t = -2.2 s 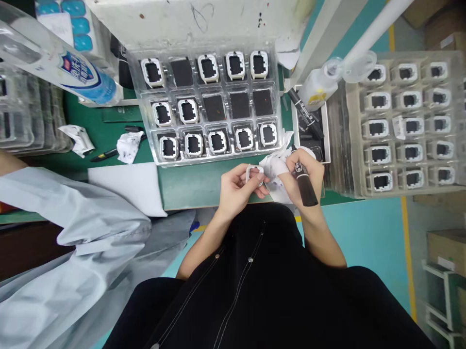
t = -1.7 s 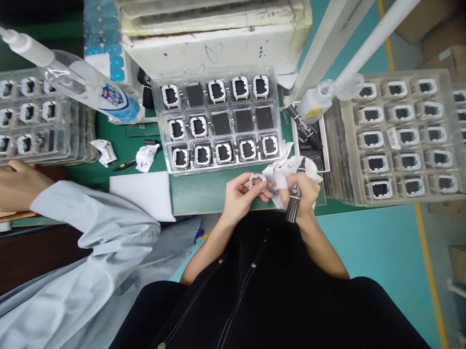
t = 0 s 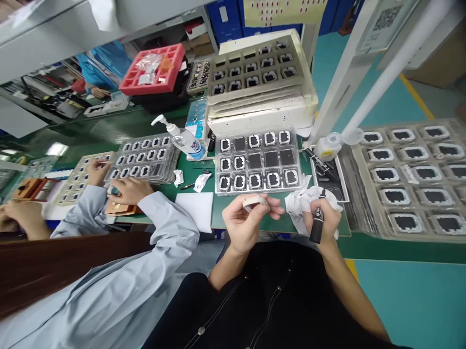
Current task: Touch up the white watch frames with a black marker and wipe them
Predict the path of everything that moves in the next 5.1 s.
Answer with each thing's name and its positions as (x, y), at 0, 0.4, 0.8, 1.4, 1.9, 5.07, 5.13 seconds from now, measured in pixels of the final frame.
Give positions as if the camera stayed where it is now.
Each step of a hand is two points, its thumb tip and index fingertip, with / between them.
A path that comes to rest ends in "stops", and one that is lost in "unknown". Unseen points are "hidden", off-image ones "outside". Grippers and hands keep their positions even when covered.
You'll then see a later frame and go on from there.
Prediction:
white watch frame: (254, 202) (250, 204) (250, 187) hidden hidden (254, 160) (254, 160)
white watch frame: (225, 144) (225, 144) (225, 144) (225, 144) (225, 144) (278, 202) (277, 202)
left hand: (267, 204)/(265, 199) (263, 201)/(260, 203) (260, 184)/(256, 185) (259, 152)/(252, 145) (250, 143)/(250, 143) (291, 204)/(284, 195) (291, 205)/(283, 196)
right hand: (301, 203)/(311, 214) (303, 201)/(310, 212) (304, 201)/(309, 211) (304, 199)/(310, 204) (301, 201)/(309, 203) (307, 209)/(314, 209) (308, 210)/(314, 209)

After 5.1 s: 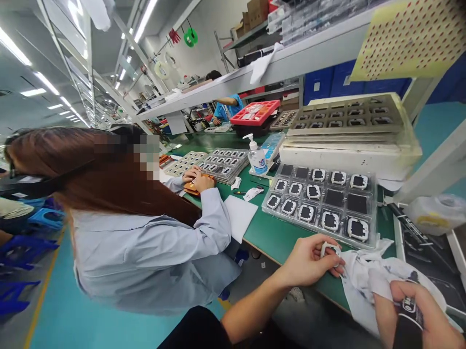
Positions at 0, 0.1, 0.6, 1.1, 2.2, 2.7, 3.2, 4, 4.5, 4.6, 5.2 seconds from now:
white watch frame: (331, 252) (329, 251) (330, 254) (330, 257) (333, 261) stops
black marker: (408, 318) (416, 322) (403, 333) hidden (375, 312) (376, 311) (390, 314) (369, 303) (379, 308) (375, 305) (399, 319)
white wiping cloth: (375, 279) (378, 282) (372, 284) hidden (365, 276) (362, 274) (362, 275) (360, 271) (360, 273) (360, 271) (365, 277)
left hand: (354, 261)/(340, 250) (352, 261)/(340, 250) (348, 262)/(343, 256) (353, 272)/(342, 259) (342, 268)/(343, 263) (336, 267)/(345, 265) (342, 270)/(345, 266) stops
right hand: (377, 289)/(390, 296) (379, 291)/(392, 297) (366, 287)/(379, 304) unknown

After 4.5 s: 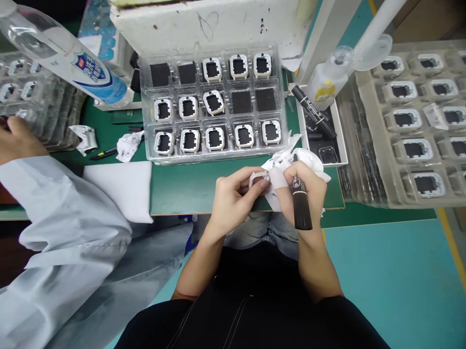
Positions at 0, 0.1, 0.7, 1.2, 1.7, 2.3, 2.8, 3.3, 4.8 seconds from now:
black marker: (300, 198) (297, 197) (314, 196) (322, 191) (324, 193) (322, 194) (312, 201) (305, 200) (295, 199)
left hand: (270, 180)/(269, 176) (269, 180)/(269, 176) (268, 182)/(269, 176) (269, 182)/(269, 175) (269, 182)/(270, 176) (269, 182)/(271, 177) (268, 182)/(270, 176) (268, 183)/(270, 176) (261, 184)/(273, 175)
right hand: (270, 169)/(291, 191) (266, 171)/(289, 191) (289, 173)/(298, 187) (293, 172)/(304, 157) (295, 174)/(306, 162) (292, 177)/(306, 185) (288, 183)/(298, 199) (279, 182)/(295, 200) (265, 182)/(286, 197)

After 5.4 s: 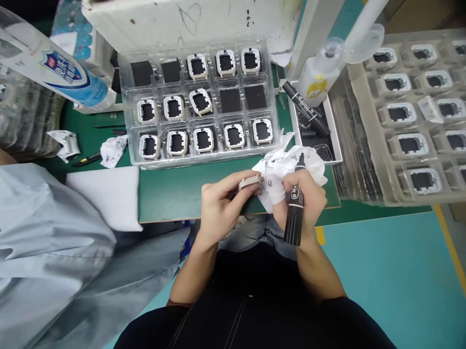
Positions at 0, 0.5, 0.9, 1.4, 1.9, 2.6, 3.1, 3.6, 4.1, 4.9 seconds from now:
black marker: (296, 203) (293, 201) (288, 200) (284, 199) (284, 199) (282, 197) (286, 199) (279, 196) (279, 197) (288, 198)
white wiping cloth: (280, 175) (277, 173) (274, 172) (273, 171) (273, 172) (274, 172) (273, 172) (272, 170) (275, 170) (277, 174)
right hand: (271, 178)/(287, 198) (267, 180)/(283, 198) (263, 183)/(279, 198) (254, 182)/(276, 198) (258, 181)/(276, 198) (254, 182)/(273, 196) (259, 178)/(278, 197) (253, 177)/(272, 195) (253, 177)/(272, 195) (264, 176)/(280, 196)

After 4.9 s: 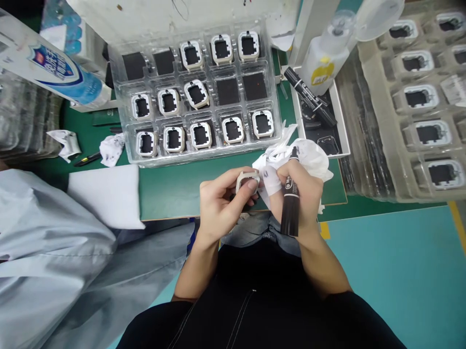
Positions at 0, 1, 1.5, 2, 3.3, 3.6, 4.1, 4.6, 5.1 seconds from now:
black marker: (291, 195) (304, 202) (310, 194) (318, 194) (318, 193) (318, 199) (306, 200) stops
white wiping cloth: (279, 170) (283, 175) (283, 171) (285, 173) (287, 174) (288, 173) (281, 174) stops
right hand: (265, 172)/(282, 192) (277, 177)/(289, 198) (278, 174)/(286, 178) (290, 174)/(286, 167) (287, 176)/(301, 177) (292, 175)/(306, 190) (272, 184)/(295, 198) (268, 178)/(292, 197) (264, 181)/(288, 200)

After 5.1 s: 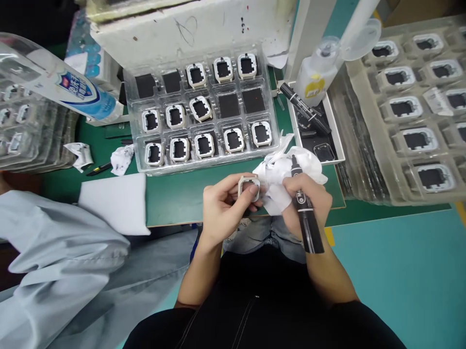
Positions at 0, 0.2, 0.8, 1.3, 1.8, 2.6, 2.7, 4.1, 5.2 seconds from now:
white watch frame: (249, 188) (246, 189) (240, 187) (245, 187) (250, 188) (247, 188) (249, 189) (246, 188) (244, 187)
black marker: (306, 207) (303, 206) (296, 207) (289, 202) (290, 203) (287, 209) (286, 210) (284, 226) hidden
white wiping cloth: (280, 179) (277, 179) (271, 180) (271, 176) (271, 176) (272, 179) (272, 178) (279, 191) hidden
right hand: (263, 187)/(286, 204) (263, 185)/(289, 204) (257, 188)/(283, 206) (258, 183)/(280, 201) (257, 184)/(281, 202) (253, 190)/(276, 208) (259, 189)/(276, 208) (255, 219)/(261, 222) unknown

